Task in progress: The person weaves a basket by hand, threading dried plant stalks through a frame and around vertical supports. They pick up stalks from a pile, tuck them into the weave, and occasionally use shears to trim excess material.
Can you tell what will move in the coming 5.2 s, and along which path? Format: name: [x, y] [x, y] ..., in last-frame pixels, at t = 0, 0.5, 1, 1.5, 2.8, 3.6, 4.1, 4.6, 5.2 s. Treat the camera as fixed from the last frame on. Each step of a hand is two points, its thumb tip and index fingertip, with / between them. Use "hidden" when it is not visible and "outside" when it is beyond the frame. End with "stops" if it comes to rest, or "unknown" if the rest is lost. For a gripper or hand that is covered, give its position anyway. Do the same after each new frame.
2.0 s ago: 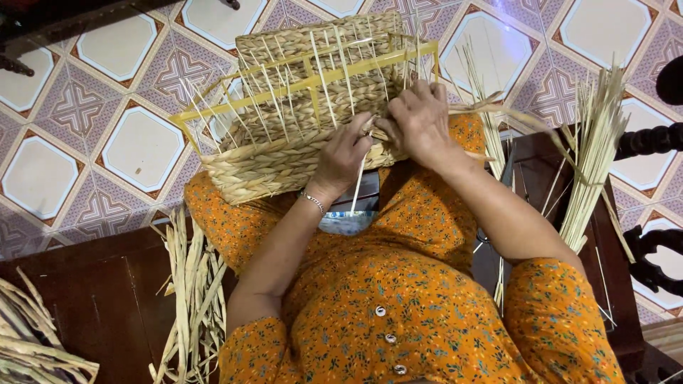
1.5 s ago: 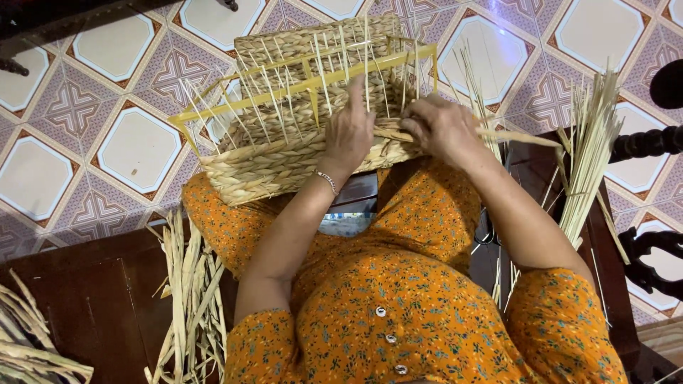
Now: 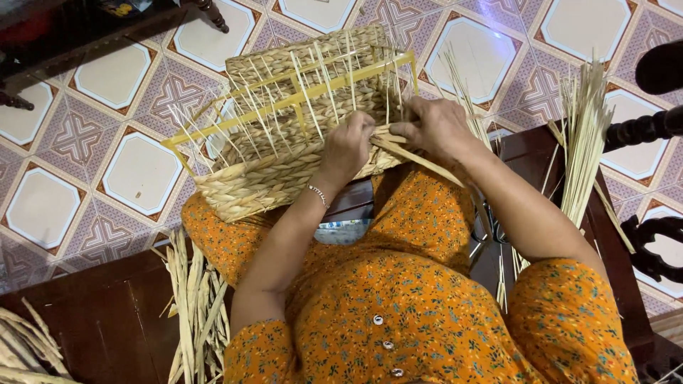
left hand: [369, 127]/[368, 126] [363, 120]/[373, 115] [380, 150]/[389, 118] [391, 134]/[386, 124] [385, 123]/[391, 122] [397, 130]/[394, 130] [389, 112]/[383, 82] [399, 124]/[403, 123] [391, 124]/[394, 121]
right hand: [393, 131]/[409, 122] [410, 144]/[410, 127] [419, 129]/[420, 122] [410, 113]/[421, 115] [401, 131]/[400, 106] [408, 120]/[430, 116] [431, 133]/[447, 124] [443, 82]/[458, 81] [412, 101]/[410, 90]

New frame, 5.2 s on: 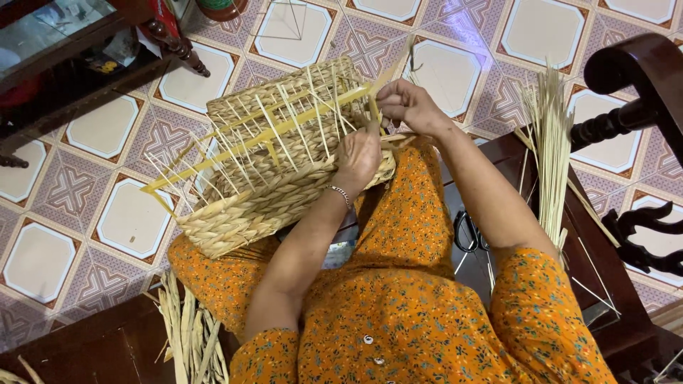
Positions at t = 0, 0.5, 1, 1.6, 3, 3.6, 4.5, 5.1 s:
partly woven basket with yellow frame: [275, 169] [274, 172] [272, 169] [270, 163] [294, 169] [272, 175] [278, 174] [278, 175]
left hand: [367, 135]/[371, 132] [370, 136]/[374, 137] [386, 124]/[376, 137] [372, 115]/[369, 126] [208, 197]/[199, 190] [218, 205]/[227, 192] [231, 191]/[225, 181] [242, 199]/[235, 196]
right hand: [383, 111]/[380, 101] [403, 111]/[400, 107] [445, 99]/[442, 97] [459, 100]/[461, 107] [405, 126]/[406, 128] [270, 193]/[260, 184] [244, 202]/[238, 200] [240, 184]/[238, 173]

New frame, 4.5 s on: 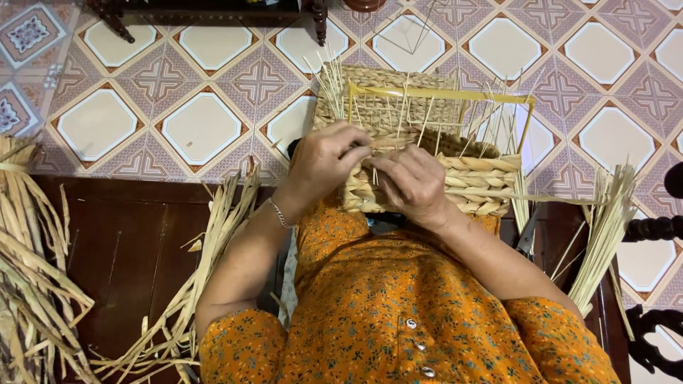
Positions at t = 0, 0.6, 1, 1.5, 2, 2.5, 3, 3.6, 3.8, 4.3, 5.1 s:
partly woven basket with yellow frame: [435, 155] [437, 156] [441, 156] [438, 159] [426, 158] [406, 160] [410, 167] [419, 157] [419, 157] [442, 156] [444, 162]
flat dried plant stalk: hidden hidden hidden hidden hidden hidden [214, 266] [282, 235] [347, 194] [411, 183] [518, 163]
left hand: [367, 148]/[367, 137] [373, 160]/[372, 154] [369, 166]/[370, 164] [376, 150]/[369, 149] [307, 143]/[304, 126] [243, 220]/[234, 216] [234, 219]/[235, 213] [300, 232]/[298, 217] [301, 221]/[297, 199] [389, 144]/[384, 136] [379, 171]/[374, 168]
right hand: [373, 164]/[374, 159] [386, 147]/[387, 137] [382, 159]/[391, 152] [384, 160]/[392, 156] [382, 157]/[388, 159] [389, 153]/[393, 156] [390, 158]/[394, 157] [330, 217]/[317, 201] [439, 152]/[426, 144] [647, 106]/[632, 108] [391, 162]/[406, 165]

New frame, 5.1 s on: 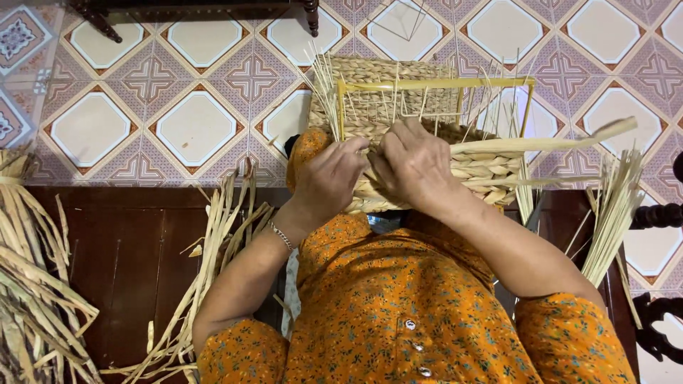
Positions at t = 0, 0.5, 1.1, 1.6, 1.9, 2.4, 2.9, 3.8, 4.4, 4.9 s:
partly woven basket with yellow frame: [430, 147] [430, 150] [433, 152] [427, 149] [429, 147] [426, 149] [421, 149] [424, 151] [423, 150] [416, 153]
flat dried plant stalk: [507, 145] [485, 180] [481, 172] [444, 183] [442, 186] hidden hidden hidden hidden hidden
left hand: [366, 161]/[360, 158] [364, 138]/[372, 101] [366, 159]/[391, 141] [382, 149]/[385, 138] [374, 154]/[374, 158] [385, 135]/[381, 97] [381, 149]/[398, 141] [402, 165]/[390, 165] [400, 134]/[410, 110] [409, 148]/[419, 127]
right hand: [379, 151]/[394, 154] [390, 186]/[398, 162] [419, 147]/[434, 138] [432, 127]/[434, 138] [409, 146]/[439, 152] [424, 177]/[436, 162] [445, 176]/[452, 163] [411, 150]/[442, 149] [438, 183]/[453, 166] [458, 133]/[465, 130]

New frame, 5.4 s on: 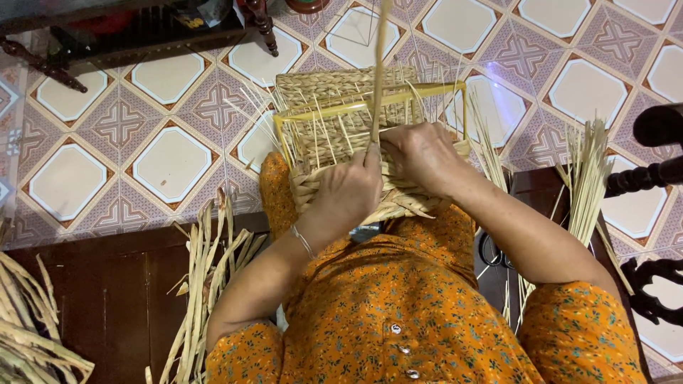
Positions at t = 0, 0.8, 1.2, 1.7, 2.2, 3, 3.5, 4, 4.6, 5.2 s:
partly woven basket with yellow frame: [376, 156] [376, 150] [374, 150] [375, 149] [392, 134] [394, 132] [396, 138] [364, 151] [357, 152] [363, 155]
flat dried plant stalk: hidden hidden hidden hidden hidden [199, 302] [234, 271] [350, 198] [508, 198] [416, 232]
left hand: [367, 168]/[372, 147] [313, 171]/[313, 162] [311, 171]/[287, 141] [321, 170]/[296, 143] [226, 231]/[226, 230] [205, 246]/[190, 237] [256, 235]/[258, 237] [339, 203]/[337, 199] [360, 165]/[368, 161] [360, 188]/[365, 177]
right hand: [391, 142]/[386, 146] [411, 132]/[403, 129] [398, 126]/[397, 122] [441, 157]/[438, 142] [513, 123]/[515, 141] [516, 123]/[513, 132] [519, 118]/[509, 119] [394, 204]/[384, 188] [671, 70]/[678, 57] [385, 163]/[389, 158]

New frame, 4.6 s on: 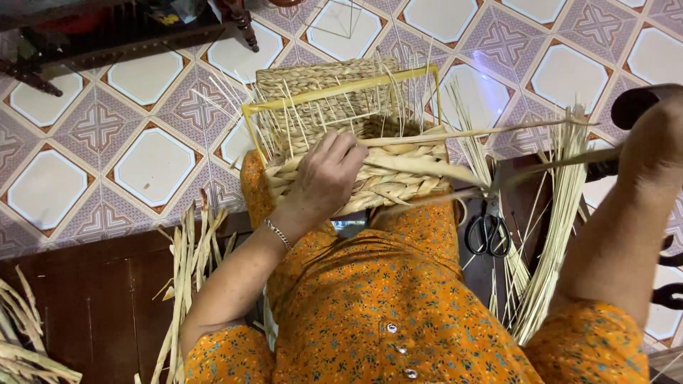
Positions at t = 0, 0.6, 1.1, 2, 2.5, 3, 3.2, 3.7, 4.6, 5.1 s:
partly woven basket with yellow frame: [350, 144] [356, 146] [352, 147] [355, 159] [354, 157] [349, 150] [350, 151] [341, 148] [346, 155] [340, 153]
flat dried plant stalk: [502, 183] [412, 222] [432, 194] [440, 232] [431, 240] [423, 234] [423, 237] [425, 183] [461, 134] [503, 142]
left hand: [354, 156]/[361, 153] [353, 179]/[358, 168] [355, 150]/[372, 141] [387, 160]/[386, 127] [380, 153]/[391, 129] [371, 152]/[366, 163] [376, 138]/[373, 139] [366, 142]/[372, 142] [403, 156]/[398, 146] [388, 147]/[383, 154]
right hand: [660, 48]/[667, 34] [378, 154]/[382, 149] [400, 179]/[403, 156] [398, 132]/[412, 131] [410, 124]/[421, 138] [393, 148]/[421, 141] [404, 151]/[423, 148] [409, 181]/[418, 166] [425, 134]/[422, 138] [405, 150]/[433, 147]

